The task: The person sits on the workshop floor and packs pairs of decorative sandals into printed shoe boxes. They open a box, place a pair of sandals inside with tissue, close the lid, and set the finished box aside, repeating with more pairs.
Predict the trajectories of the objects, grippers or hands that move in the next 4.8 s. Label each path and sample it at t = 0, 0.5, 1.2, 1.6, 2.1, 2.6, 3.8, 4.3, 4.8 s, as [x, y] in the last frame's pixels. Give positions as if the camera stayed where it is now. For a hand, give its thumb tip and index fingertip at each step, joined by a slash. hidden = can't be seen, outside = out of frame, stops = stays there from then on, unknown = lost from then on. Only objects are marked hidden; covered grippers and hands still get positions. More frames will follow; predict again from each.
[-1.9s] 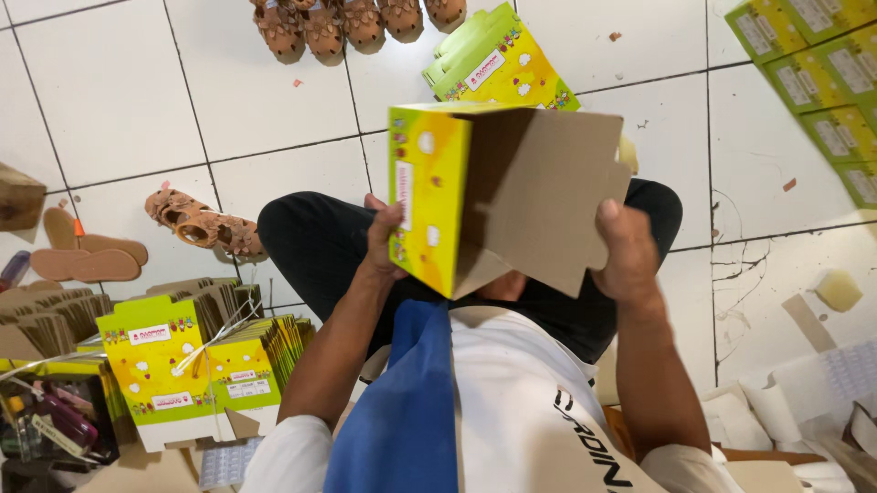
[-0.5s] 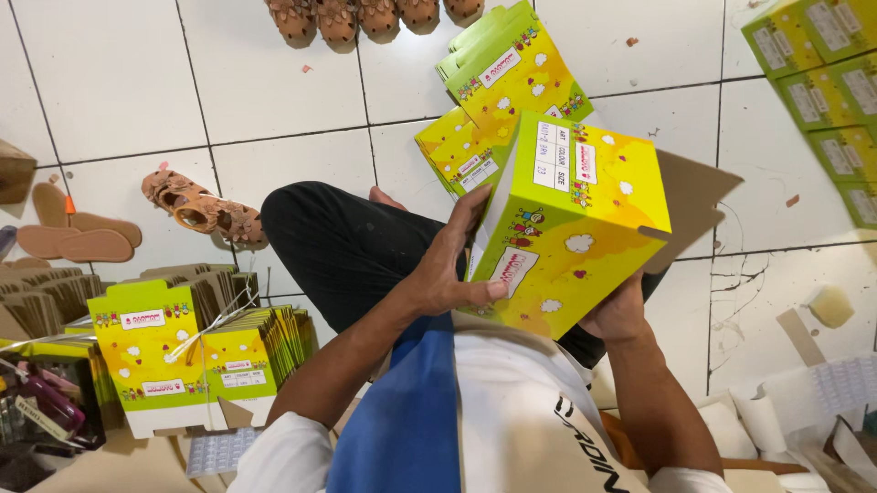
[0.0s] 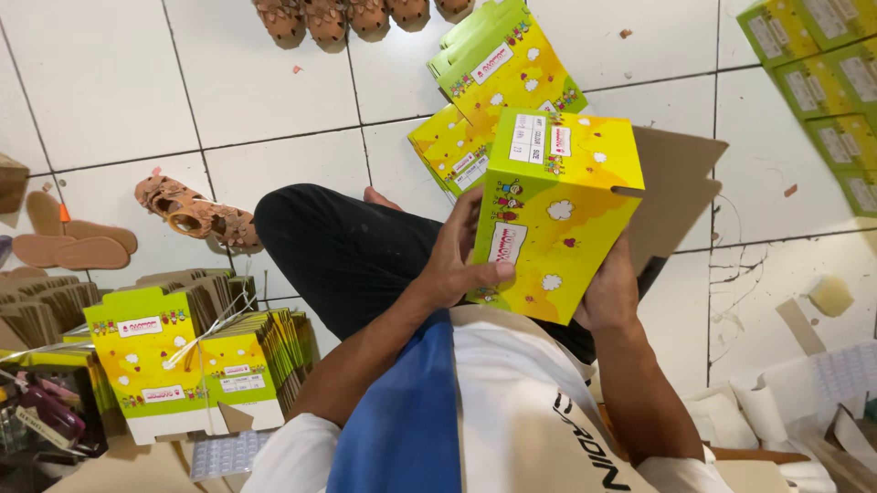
yellow-green printed shoe box: [559, 212] [525, 213] [505, 225] [567, 239] [566, 227] [510, 224] [488, 249] [483, 205] [498, 197]
left hand: [509, 276]/[499, 188] [463, 249]/[486, 205] [437, 249]/[470, 219] [508, 302]/[493, 196] [518, 291]/[493, 179] [489, 262]/[472, 180] [451, 302]/[445, 191] [404, 212]/[410, 174] [457, 283]/[435, 189]
right hand: [625, 226]/[583, 198] [604, 265]/[551, 230] [539, 299]/[503, 272] [586, 255]/[543, 228] [623, 245]/[563, 206] [580, 215]/[598, 173] [525, 306]/[537, 204] [505, 264]/[531, 201] [554, 221]/[565, 191]

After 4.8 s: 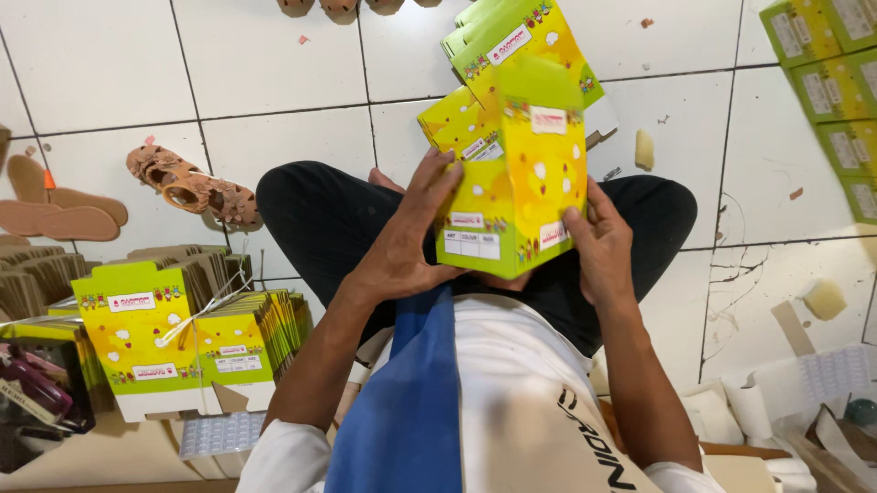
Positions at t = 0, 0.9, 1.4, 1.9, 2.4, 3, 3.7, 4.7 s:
yellow-green printed shoe box: [514, 185] [515, 178] [522, 170] [513, 145] [491, 191] [506, 116] stops
tan sandal with white sole: [212, 197] [212, 197] [212, 197] [212, 197] [212, 197] [212, 197] [205, 185] [512, 218]
tan sandal with white sole: [156, 167] [156, 167] [156, 167] [156, 167] [156, 167] [156, 167] [131, 139] [417, 252]
left hand: [470, 271]/[456, 172] [464, 202]/[448, 135] [484, 232]/[493, 210] [494, 250]/[496, 227] [455, 155]/[457, 123] [397, 92]/[373, 61] [181, 156]/[147, 153] [376, 239]/[416, 204]
right hand: [569, 212]/[581, 182] [560, 210]/[566, 188] [607, 181]/[610, 154] [592, 193]/[632, 141] [536, 201]/[547, 156] [588, 195]/[593, 177] [557, 183]/[561, 167] [524, 246]/[517, 209]

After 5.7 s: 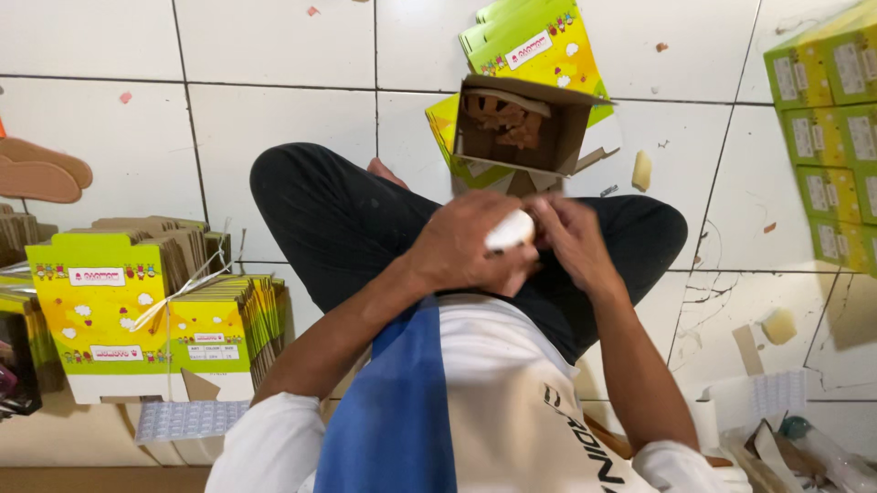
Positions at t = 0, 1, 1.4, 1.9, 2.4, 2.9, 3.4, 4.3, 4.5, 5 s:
yellow-green printed shoe box: [521, 127] [505, 126] [519, 148] [550, 154] [552, 150] [551, 153] [552, 149] [550, 150] [552, 163] [483, 291]
tan sandal with white sole: [504, 115] [504, 115] [504, 115] [504, 115] [504, 115] [504, 115] [504, 115] [558, 141] [557, 169] [482, 305]
tan sandal with white sole: [510, 236] [549, 253] [544, 252] [542, 252] [580, 256] [544, 157] [533, 159] [526, 156] [530, 150] [485, 275]
left hand: [526, 254]/[522, 212] [481, 147]/[461, 114] [470, 150]/[494, 97] [496, 156]/[526, 108] [505, 154]/[482, 106] [503, 154]/[479, 122] [502, 159]/[480, 125] [518, 178]/[496, 146] [499, 151]/[503, 133] [471, 253]/[482, 241]
right hand: [541, 203]/[527, 205] [556, 294]/[554, 246] [553, 295]/[552, 243] [549, 295]/[552, 242] [593, 306]/[597, 240] [551, 184]/[565, 151] [536, 204]/[546, 160] [607, 174]/[616, 167] [609, 228]/[605, 224] [528, 278]/[525, 250]

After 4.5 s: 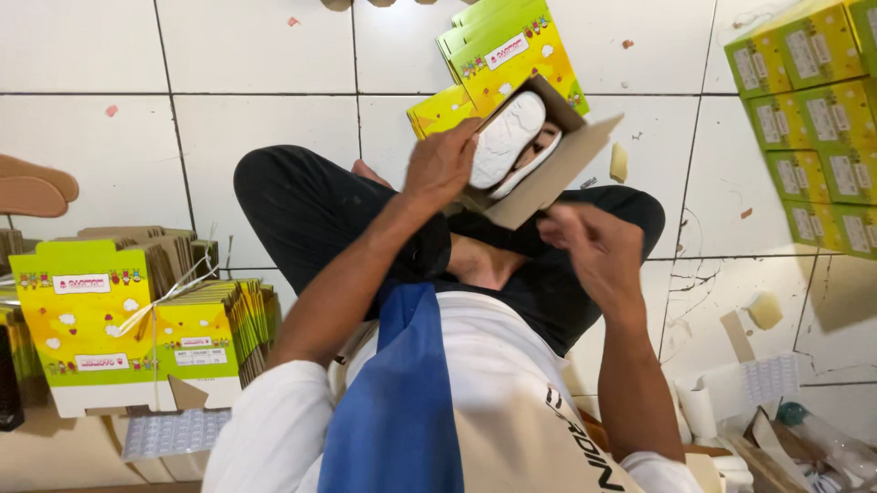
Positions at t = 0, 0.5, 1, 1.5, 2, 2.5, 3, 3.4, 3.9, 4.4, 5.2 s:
yellow-green printed shoe box: [528, 153] [468, 281] [460, 282] [457, 283] [458, 271] [461, 271] [466, 270] [465, 272] stops
tan sandal with white sole: [532, 157] [468, 289] [466, 292] [459, 289] hidden hidden hidden hidden hidden hidden hidden
tan sandal with white sole: [504, 140] [468, 263] [460, 269] [459, 273] hidden hidden hidden hidden hidden hidden hidden
left hand: [475, 143]/[479, 126] [453, 241]/[462, 229] [416, 270]/[440, 231] [422, 253]/[431, 224] [419, 228]/[437, 229] [425, 244]/[443, 234] [442, 253]/[449, 228] [444, 249]/[450, 234] [445, 247]/[451, 231] [446, 247]/[450, 234] [444, 245]/[439, 223]
right hand: [582, 206]/[579, 204] [510, 266]/[507, 239] [515, 266]/[506, 242] [501, 254]/[501, 237] [497, 261]/[502, 246] [491, 256]/[491, 236] [494, 246]/[493, 230] [499, 252]/[497, 239] [498, 249]/[494, 236] [497, 252]/[492, 238] [484, 245]/[486, 241]

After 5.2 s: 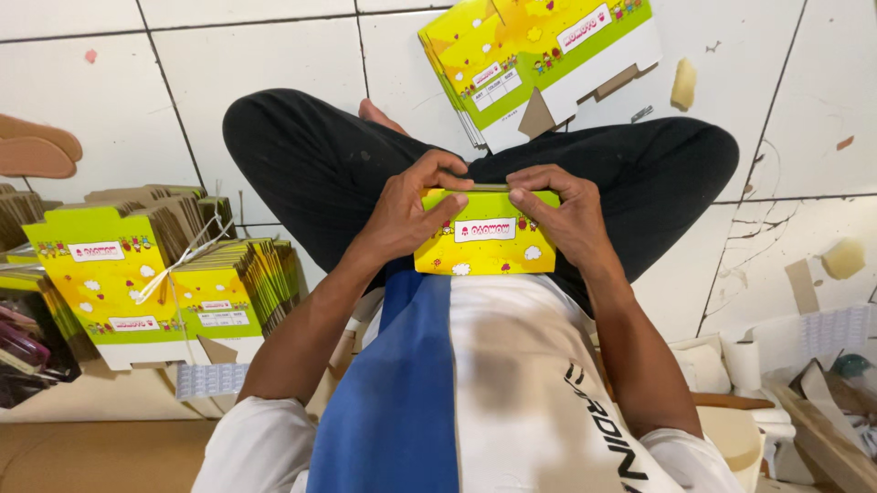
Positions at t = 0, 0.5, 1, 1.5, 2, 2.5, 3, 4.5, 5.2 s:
yellow-green printed shoe box: [485, 231] [483, 237] [486, 223] [488, 211] [490, 188] [544, 110] [518, 130] [504, 148] [472, 218]
left hand: [465, 199]/[460, 173] [469, 234]/[485, 193] [476, 189]/[486, 168] [469, 174]/[467, 165] [478, 183]/[472, 139] [492, 92]/[517, 59] [465, 107]/[512, 95] [497, 175]/[435, 91] [433, 209]/[447, 197]
right hand: [513, 196]/[515, 190] [515, 213]/[520, 204] [520, 191]/[520, 176] [512, 174]/[513, 165] [541, 177]/[573, 139] [614, 151]/[632, 47] [568, 227]/[584, 163] [556, 191]/[549, 154] [517, 237]/[532, 199]

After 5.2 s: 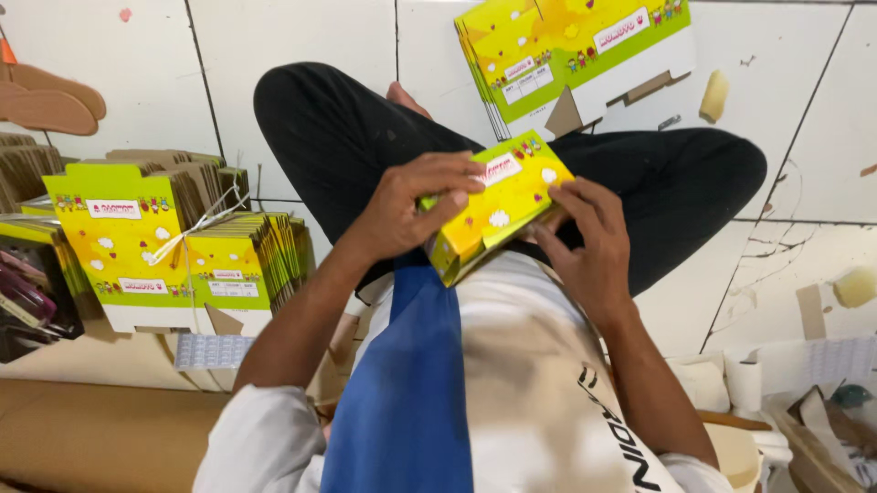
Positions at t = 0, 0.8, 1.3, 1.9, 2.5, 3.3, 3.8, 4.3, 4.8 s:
yellow-green printed shoe box: [496, 205] [491, 221] [484, 206] [484, 220] [489, 213] [486, 216] [479, 224] [544, 125] [590, 103]
left hand: [459, 191]/[473, 182] [467, 185]/[467, 179] [453, 159]/[461, 160] [441, 192]/[461, 178] [468, 202]/[468, 184] [464, 190]/[460, 175] [462, 228]/[474, 168] [505, 126]/[510, 72] [562, 84]/[573, 33]
right hand: [538, 229]/[558, 191] [528, 262]/[540, 244] [528, 262]/[543, 236] [538, 225]/[540, 204] [541, 205]/[548, 189] [518, 195]/[516, 179] [515, 205]/[516, 186] [555, 163]/[596, 106] [636, 161]/[629, 104]

